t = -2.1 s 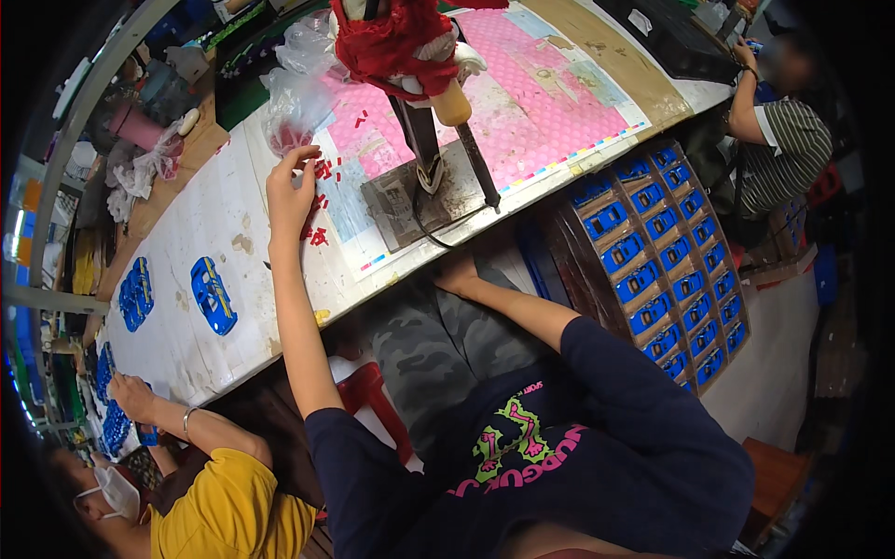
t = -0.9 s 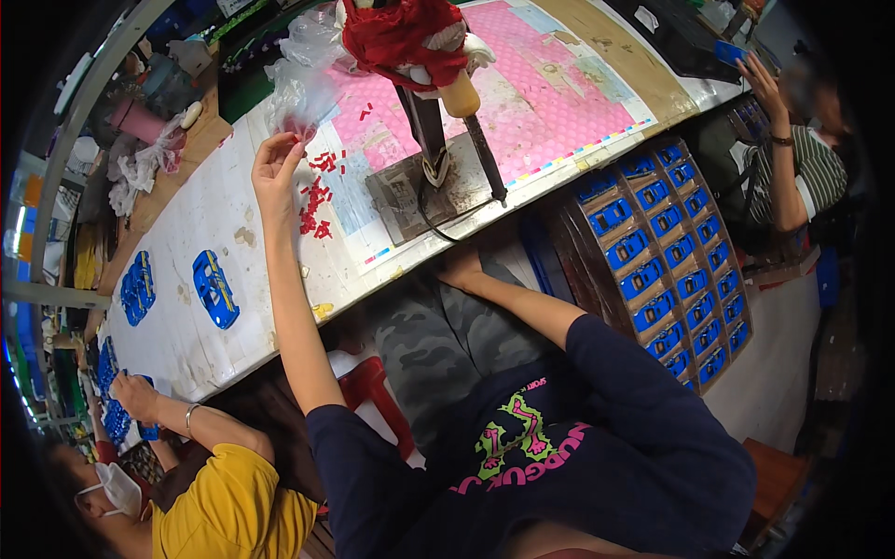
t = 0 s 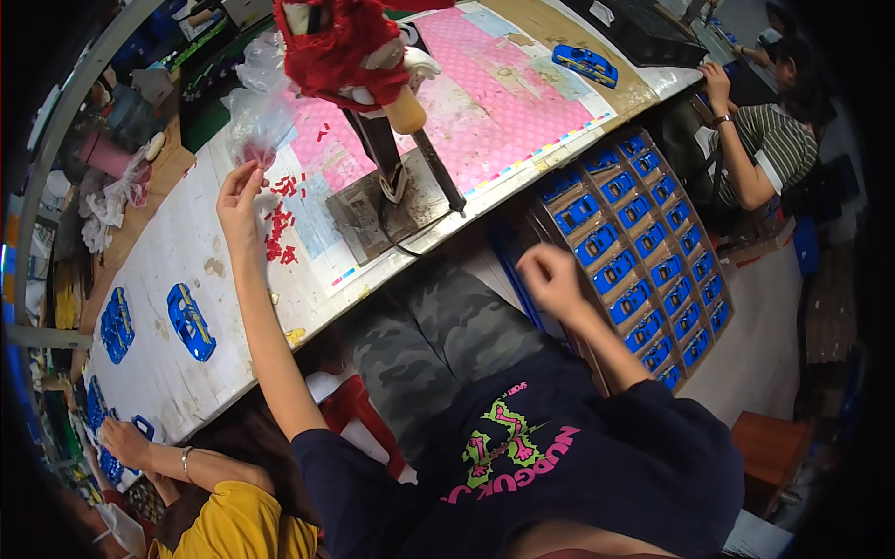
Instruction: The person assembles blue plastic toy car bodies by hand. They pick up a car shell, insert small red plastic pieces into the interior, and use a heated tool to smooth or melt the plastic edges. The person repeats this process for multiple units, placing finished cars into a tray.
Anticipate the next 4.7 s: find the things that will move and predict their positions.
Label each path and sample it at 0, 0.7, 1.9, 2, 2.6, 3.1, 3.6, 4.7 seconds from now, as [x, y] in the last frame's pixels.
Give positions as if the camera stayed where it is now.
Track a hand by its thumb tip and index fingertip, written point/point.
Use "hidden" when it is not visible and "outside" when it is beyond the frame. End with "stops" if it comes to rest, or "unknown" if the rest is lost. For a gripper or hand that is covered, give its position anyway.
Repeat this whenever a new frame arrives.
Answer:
blue toy car shell: [585, 64] [578, 59] [541, 359] [539, 357] [521, 363] [513, 363] [522, 352] [558, 334]
small red plastic taillight piece: [262, 165] [252, 167] hidden hidden hidden hidden [544, 367] [582, 368]
left hand: [261, 171]/[258, 160] [250, 176]/[250, 169] [519, 352]/[514, 337] [518, 358]/[515, 344] [522, 362]/[521, 338] [512, 368]/[512, 345] [548, 414]/[524, 345] [566, 395]/[545, 353]
right hand: [530, 257]/[527, 260] [592, 68]/[597, 71] [577, 409]/[547, 324] [574, 404]/[548, 324] [565, 394]/[538, 337] [567, 394]/[527, 342] [591, 392]/[537, 340] [626, 365]/[559, 341]

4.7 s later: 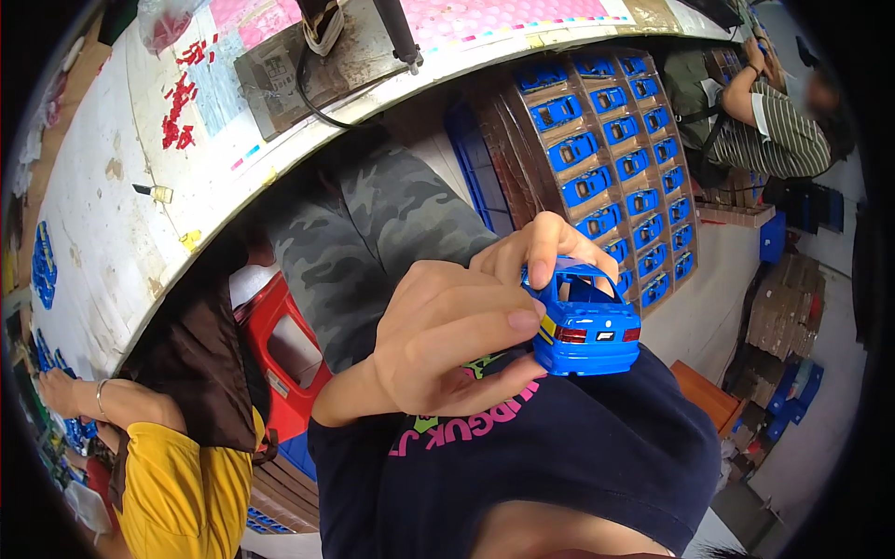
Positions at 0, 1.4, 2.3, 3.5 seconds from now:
blue toy car shell: [583, 321] [478, 120] [496, 80] [502, 79]
left hand: [535, 357]/[527, 315] [401, 152]/[405, 143] [320, 112]/[405, 74] [327, 106]/[417, 70]
right hand: [611, 321]/[536, 278] [475, 160]/[475, 115] [454, 123]/[498, 32] [471, 122]/[500, 45]

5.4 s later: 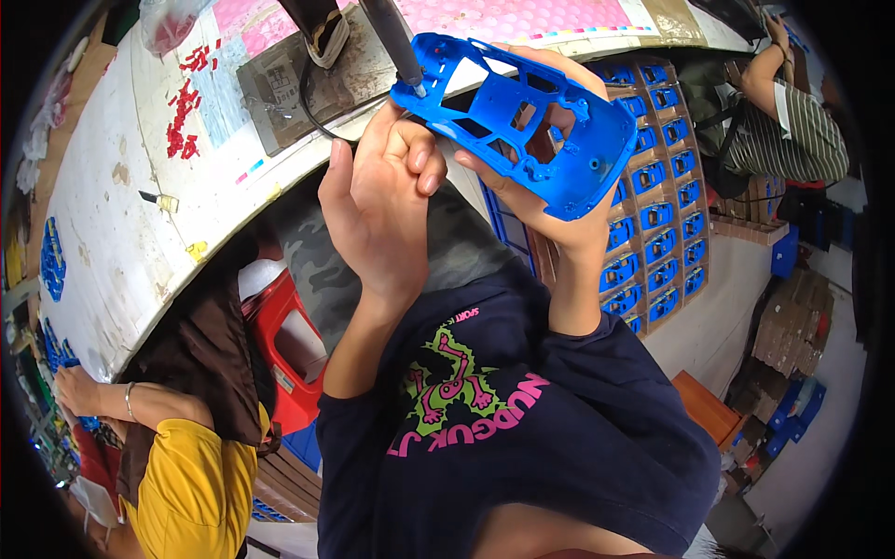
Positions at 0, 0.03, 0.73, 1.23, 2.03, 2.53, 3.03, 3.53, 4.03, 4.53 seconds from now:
blue toy car shell: [515, 122] [513, 123] [469, 233] [196, 284] [117, 263] stops
left hand: [326, 134]/[424, 88] [328, 135]/[423, 89] [413, 251]/[407, 242] [175, 290]/[163, 253] outside [480, 557]/[514, 553] [460, 552]/[489, 533] [397, 524]/[437, 523] [397, 517]/[434, 520] [388, 522]/[423, 527]
right hand: [472, 151]/[514, 63] [470, 153]/[513, 65] [454, 259]/[481, 224] [401, 408]/[363, 372] [708, 507]/[656, 522] [639, 501]/[613, 519] [598, 520]/[571, 540] [544, 558]/outside [507, 526]/[484, 542] [512, 532]/[485, 544]

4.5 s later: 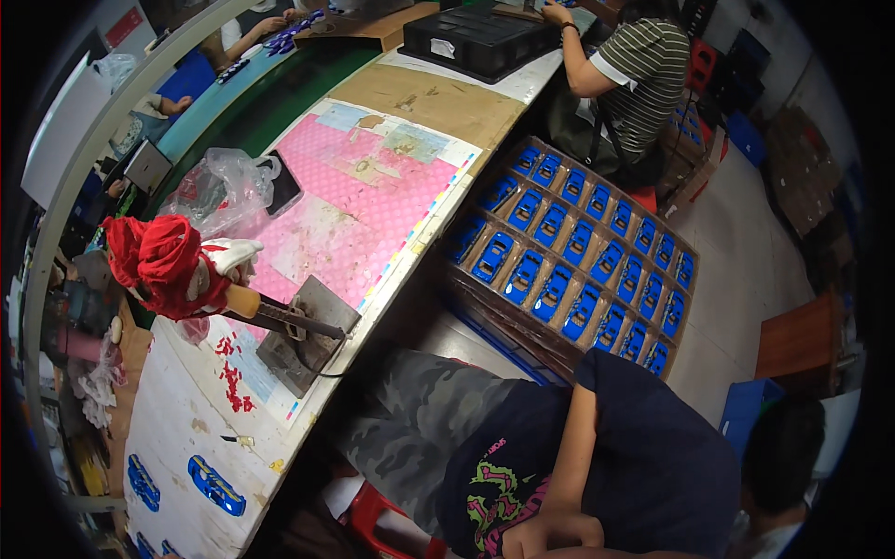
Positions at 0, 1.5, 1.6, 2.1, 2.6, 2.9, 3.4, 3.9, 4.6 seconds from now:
left hand: outside outside outside outside outside outside outside outside [187, 540]/[181, 543]

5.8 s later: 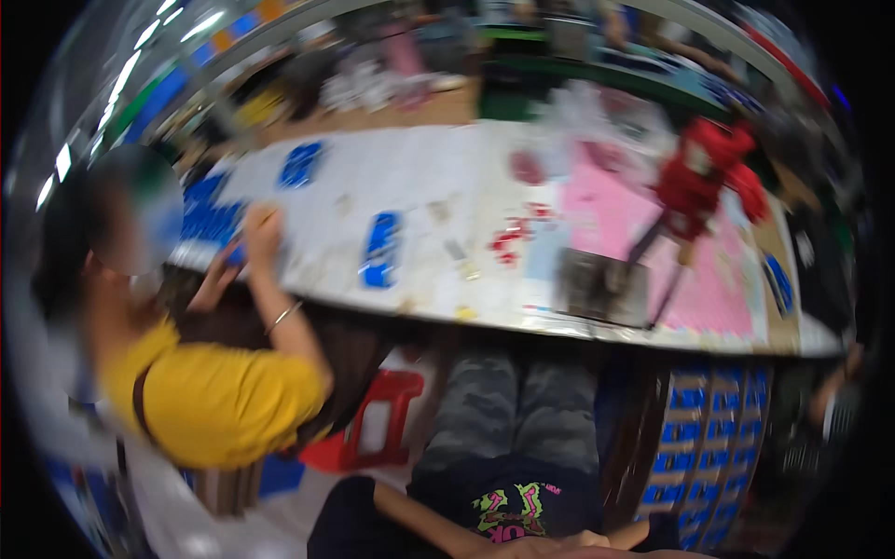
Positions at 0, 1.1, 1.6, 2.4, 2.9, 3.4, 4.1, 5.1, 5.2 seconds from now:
blue toy car shell: [778, 282] [778, 282] [778, 282] [778, 282] [778, 282] [768, 268] [760, 283] [631, 470] [627, 460]
left hand: [306, 451]/[312, 471] [467, 488]/[448, 471] [467, 495]/[435, 485] [436, 468]/[417, 456] [445, 490]/[431, 475] [496, 361]/[501, 357] [494, 230]/[487, 221] [493, 320]/[482, 300] [522, 348]/[509, 332]
right hand: outside [595, 484]/[593, 481] [573, 511]/[572, 511] [543, 521]/[544, 524] [767, 277]/[767, 291] [779, 273]/[784, 276] [773, 280]/[777, 286] [650, 454]/[631, 411] [645, 451]/[617, 411]

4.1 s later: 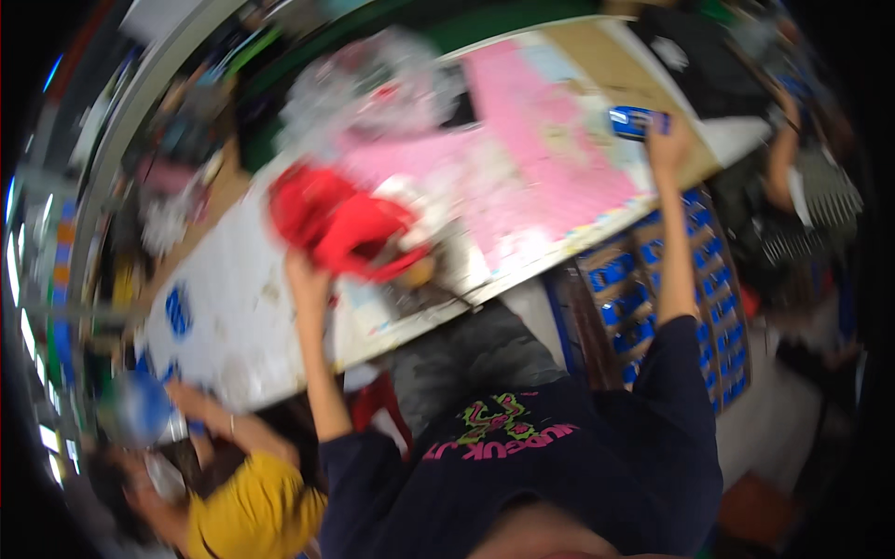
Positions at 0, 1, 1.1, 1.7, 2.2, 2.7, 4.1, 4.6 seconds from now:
blue toy car shell: [638, 123] [516, 457] [508, 449] [490, 448] [489, 465] [494, 476] [510, 475] [504, 471]
small red plastic taillight piece: hidden hidden hidden [449, 435] [467, 457] hidden hidden [495, 469]
left hand: [325, 259]/[316, 254] [329, 395]/[316, 380] [347, 421]/[335, 410] [446, 439]/[435, 432] [459, 458]/[455, 457] [466, 486]/[473, 475] [490, 512]/[484, 485] [492, 484]/[480, 459]
right hand: [652, 113]/[663, 114] [538, 428]/[507, 386] [532, 426]/[495, 389] [541, 476]/[490, 421] [540, 509]/[486, 438] [552, 509]/[493, 456] [559, 500]/[500, 458] [539, 503]/[513, 441]

